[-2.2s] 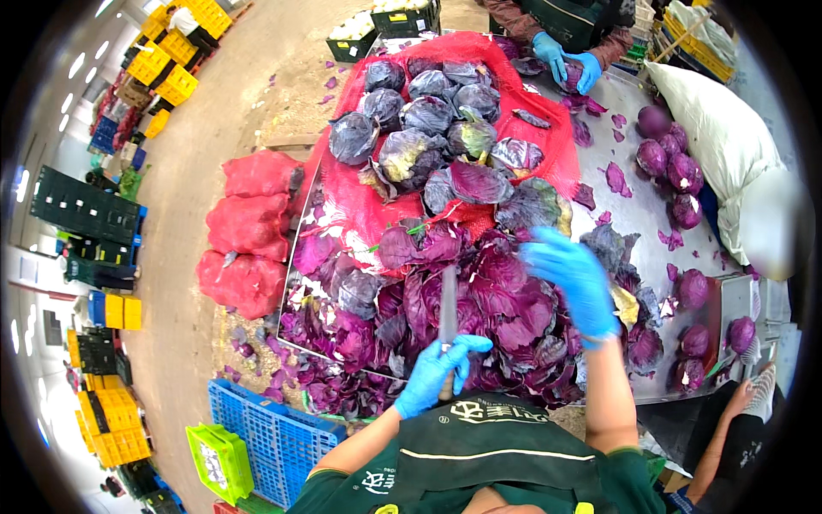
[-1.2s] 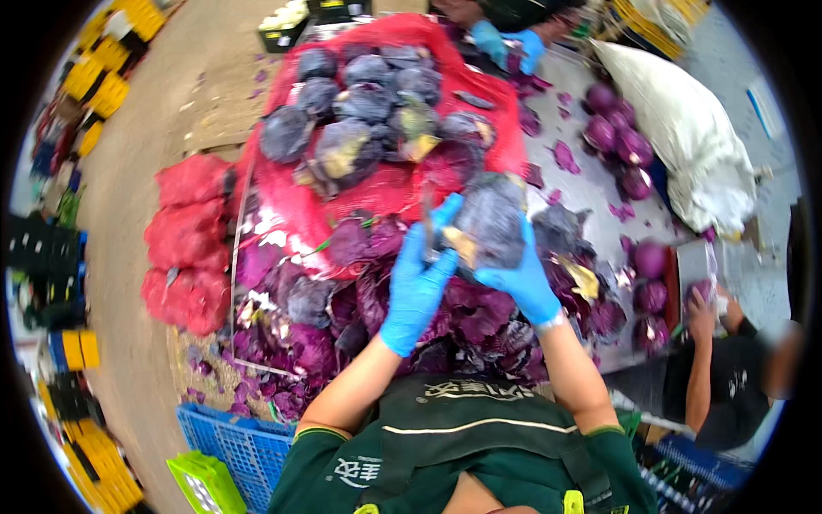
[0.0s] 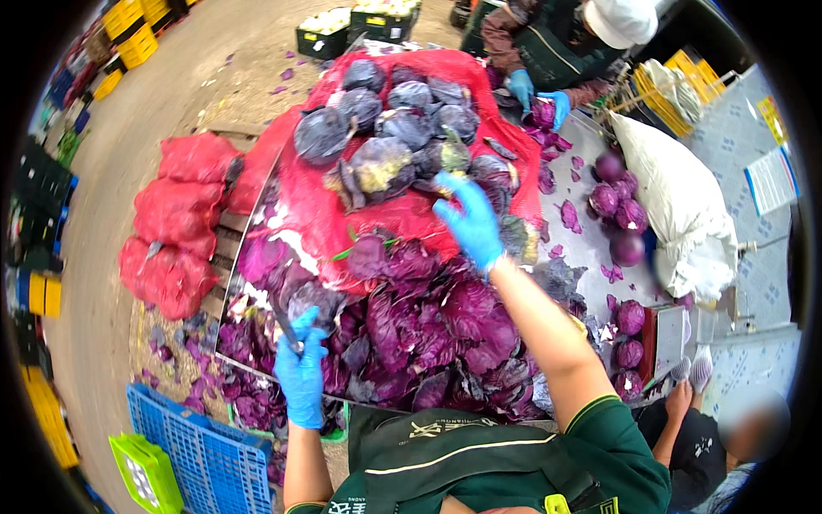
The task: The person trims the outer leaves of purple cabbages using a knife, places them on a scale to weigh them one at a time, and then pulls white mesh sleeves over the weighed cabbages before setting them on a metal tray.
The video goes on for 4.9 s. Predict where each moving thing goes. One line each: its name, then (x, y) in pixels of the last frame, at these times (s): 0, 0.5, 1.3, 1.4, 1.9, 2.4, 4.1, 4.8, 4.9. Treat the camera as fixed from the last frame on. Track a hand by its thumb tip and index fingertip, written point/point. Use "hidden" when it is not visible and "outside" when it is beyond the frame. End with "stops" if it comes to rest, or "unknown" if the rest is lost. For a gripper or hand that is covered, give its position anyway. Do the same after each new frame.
kitchen knife: (285, 324) (396, 259) (474, 330) (439, 345) (479, 367) (421, 317) hidden (433, 344) (434, 360)
large purple cabbage: (493, 177) (515, 177) (534, 360) (516, 359) (505, 354) (486, 366) (506, 342) (533, 362) (521, 368)
left hand: (318, 335)/(309, 317) (417, 278)/(420, 265) (473, 363)/(473, 328) (442, 370)/(443, 342) (448, 380)/(448, 371) (417, 325)/(412, 321) (475, 348)/(464, 317) (449, 369)/(442, 367) (448, 378)/(440, 378)
right hand: (440, 211)/(444, 188) (536, 172)/(515, 169) (526, 398)/(568, 322) (495, 397)/(543, 331) (477, 393)/(530, 338) (458, 398)/(512, 345) (493, 362)/(526, 320) (535, 368)/(535, 299) (520, 364)/(528, 303)

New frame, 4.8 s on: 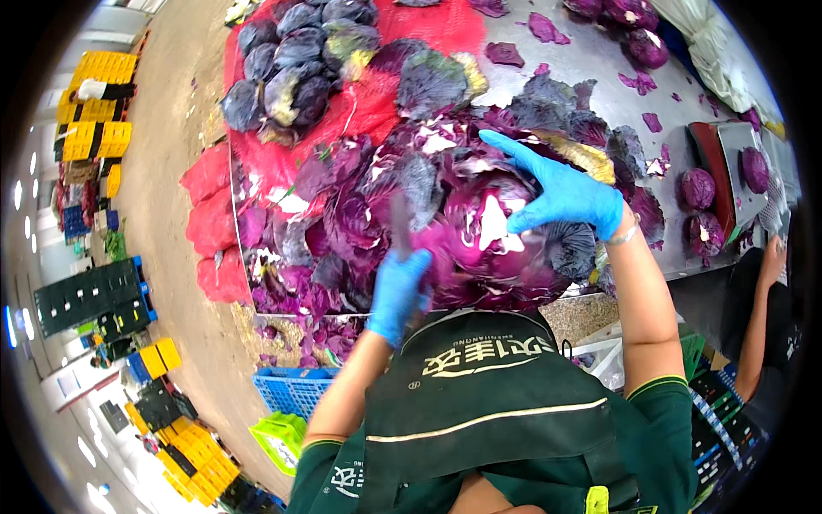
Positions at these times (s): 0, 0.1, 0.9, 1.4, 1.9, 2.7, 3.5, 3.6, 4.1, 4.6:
kitchen knife: (401, 234) (414, 249) (436, 174) (390, 267) (378, 250) (359, 222) (391, 137) (381, 149) (400, 210) (451, 192)
large purple cabbage: (492, 225) (490, 234) (476, 262) (463, 235) (472, 235) (437, 205) (426, 205) (424, 189) (440, 196) (443, 196)
left hand: (428, 255)/(425, 254) (435, 265)/(433, 267) (445, 179)/(424, 185) (412, 273)/(412, 278) (474, 222)/(458, 194) (382, 234)/(376, 237) (395, 152)/(385, 149) (391, 171)/(385, 169) (410, 236)/(392, 218) (444, 207)/(411, 155)
right hand: (508, 231)/(486, 139) (495, 229)/(488, 147) (469, 299)/(497, 222) (493, 247)/(461, 166) (453, 270)/(506, 193) (466, 252)/(457, 193) (423, 244)/(448, 173) (436, 214)/(422, 141) (430, 231)/(477, 156) (425, 233)/(472, 161)

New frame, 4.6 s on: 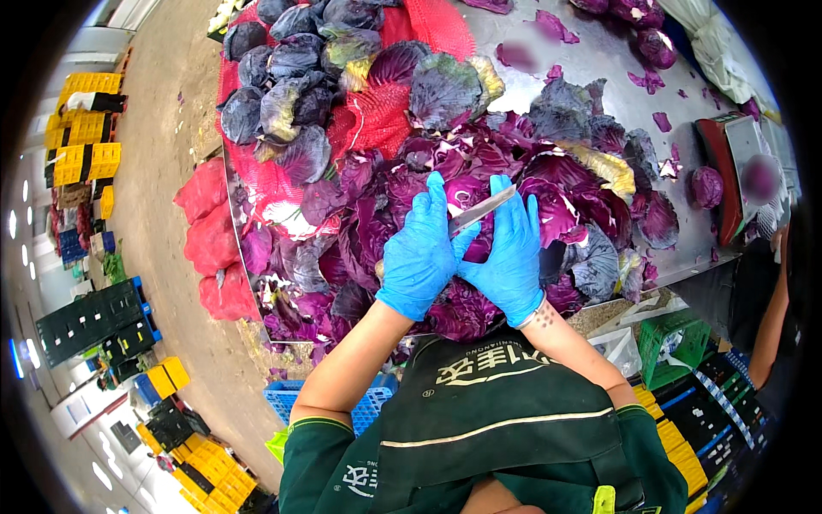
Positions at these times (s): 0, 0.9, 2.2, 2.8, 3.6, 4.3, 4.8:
kitchen knife: (478, 212) (446, 197) (517, 165) (517, 151) (508, 239) (397, 283) (357, 255)
large purple cabbage: (470, 216) (474, 227) (468, 235) (476, 229) (508, 292) (494, 248) (460, 249)
left hand: (470, 227)/(433, 173) (440, 217)/(415, 159) (509, 203)/(487, 178) (511, 176)/(490, 152) (514, 266)/(515, 259) (460, 318)/(386, 238) (429, 225)/(421, 212)
right hand: (452, 255)/(500, 179) (456, 263)/(515, 190) (455, 264)/(509, 198) (461, 244)/(486, 183) (500, 331)/(524, 242) (584, 238)/(504, 187) (465, 293)/(470, 204)

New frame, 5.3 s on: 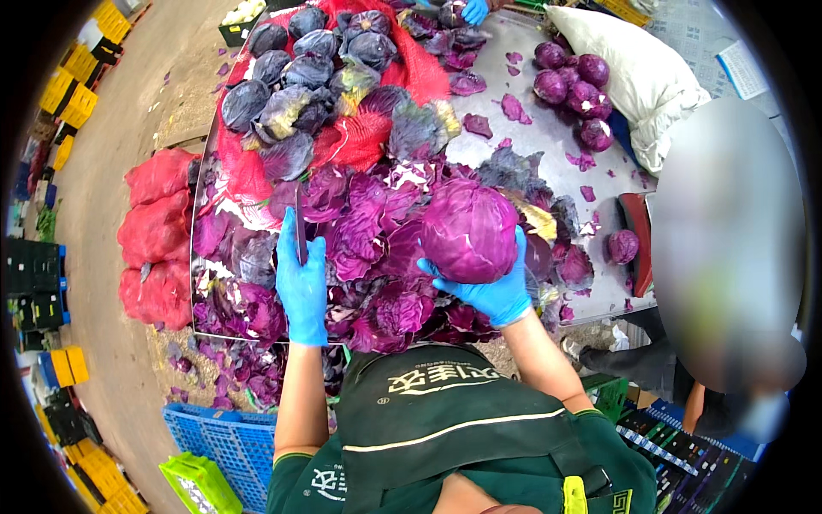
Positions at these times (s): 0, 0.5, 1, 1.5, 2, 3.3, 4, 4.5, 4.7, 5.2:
kitchen knife: (301, 229) (384, 250) (493, 279) (276, 179) (460, 284) (214, 177) (209, 130) (368, 243) (352, 277) (392, 164)
large purple cabbage: (470, 233) (438, 245) (473, 225) (484, 248) (487, 225) hidden hidden hidden hidden hidden
purple cabbage with gray-blue outer leaves: (245, 105) (245, 105) (245, 105) (245, 105) (245, 105) (245, 105) (244, 101) (422, 248) (415, 248) (392, 202)
left hand: (317, 242)/(291, 215) (433, 360)/(428, 346) (453, 286)/(473, 208) (318, 202)/(304, 177) (452, 273)/(458, 239) (243, 172)/(265, 165) (227, 127)/(231, 110) (376, 279)/(361, 250) (362, 313)/(359, 286) (390, 198)/(384, 184)
right hand: (520, 225)/(453, 216) (477, 239)/(422, 235) (518, 241)/(462, 218) (528, 251)/(463, 231) (519, 234)/(468, 213) (379, 137)/(364, 135) (256, 133)/(271, 63) (418, 288)/(463, 218) (417, 279)/(452, 206) (397, 210)/(424, 169)

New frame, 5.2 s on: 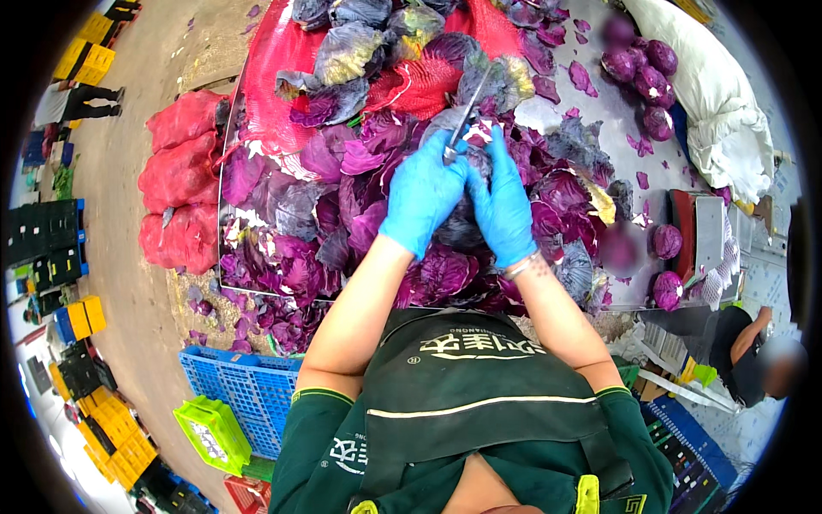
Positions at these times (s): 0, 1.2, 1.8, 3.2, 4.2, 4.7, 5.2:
kitchen knife: (465, 118) (456, 224) (411, 201) hidden (499, 228) (449, 181) (427, 220)
purple cabbage with gray-blue outer leaves: (462, 161) (473, 226) (522, 220) (494, 218) (504, 242) (494, 241) (513, 239)
left hand: (460, 156)/(453, 138) (436, 256)/(426, 253) (410, 241)/(402, 245) (414, 167)/(408, 175) (485, 249)/(478, 185) (450, 200)/(435, 185) (447, 243)/(421, 207)
right hand: (467, 170)/(500, 129) (460, 265)/(507, 190) (553, 241)/(546, 184) (475, 248)/(509, 184) (474, 275)/(530, 208) (464, 278)/(517, 211) (520, 275)/(500, 186)

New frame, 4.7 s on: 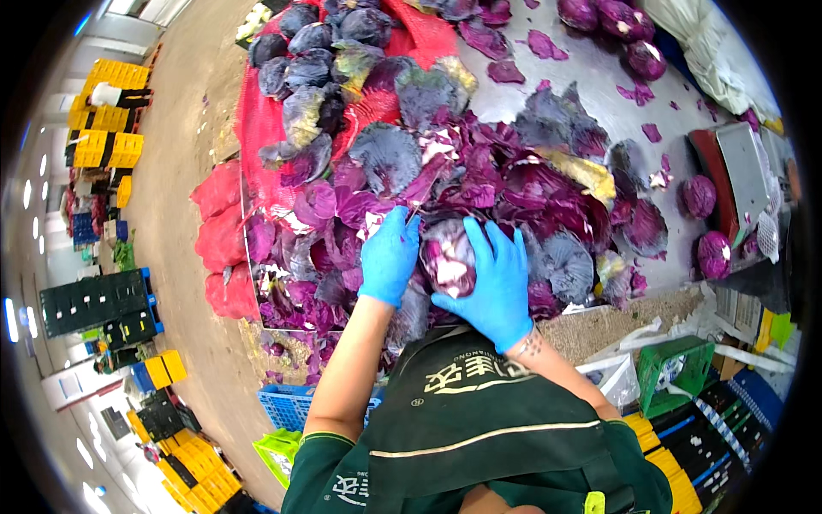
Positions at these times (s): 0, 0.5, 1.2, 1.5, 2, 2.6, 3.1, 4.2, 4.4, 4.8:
kitchen knife: (419, 206) (399, 249) (432, 177) (389, 261) (472, 250) (446, 151) (402, 218) (410, 198) (409, 204) (461, 189)
purple cabbage with gray-blue outer leaves: (452, 257) (468, 251) (465, 260) (463, 243) (472, 232) (457, 247) (444, 242) (446, 240) (452, 238) (443, 232)
left hand: (422, 223)/(409, 212) (420, 266)/(393, 238) (438, 196)/(427, 197) (406, 274)/(410, 277) (465, 265)/(446, 194) (436, 162)/(424, 158) (427, 242)/(409, 218) (423, 217)/(417, 206) (429, 220)/(412, 180) (439, 209)/(430, 194)
right hand: (442, 297)/(474, 219) (498, 284)/(444, 200) (465, 288)/(492, 214) (489, 273)/(442, 185) (451, 276)/(504, 194) (452, 285)/(495, 204) (460, 265)/(462, 174) (449, 305)/(454, 258) (453, 297)/(468, 256) (444, 292)/(451, 260)

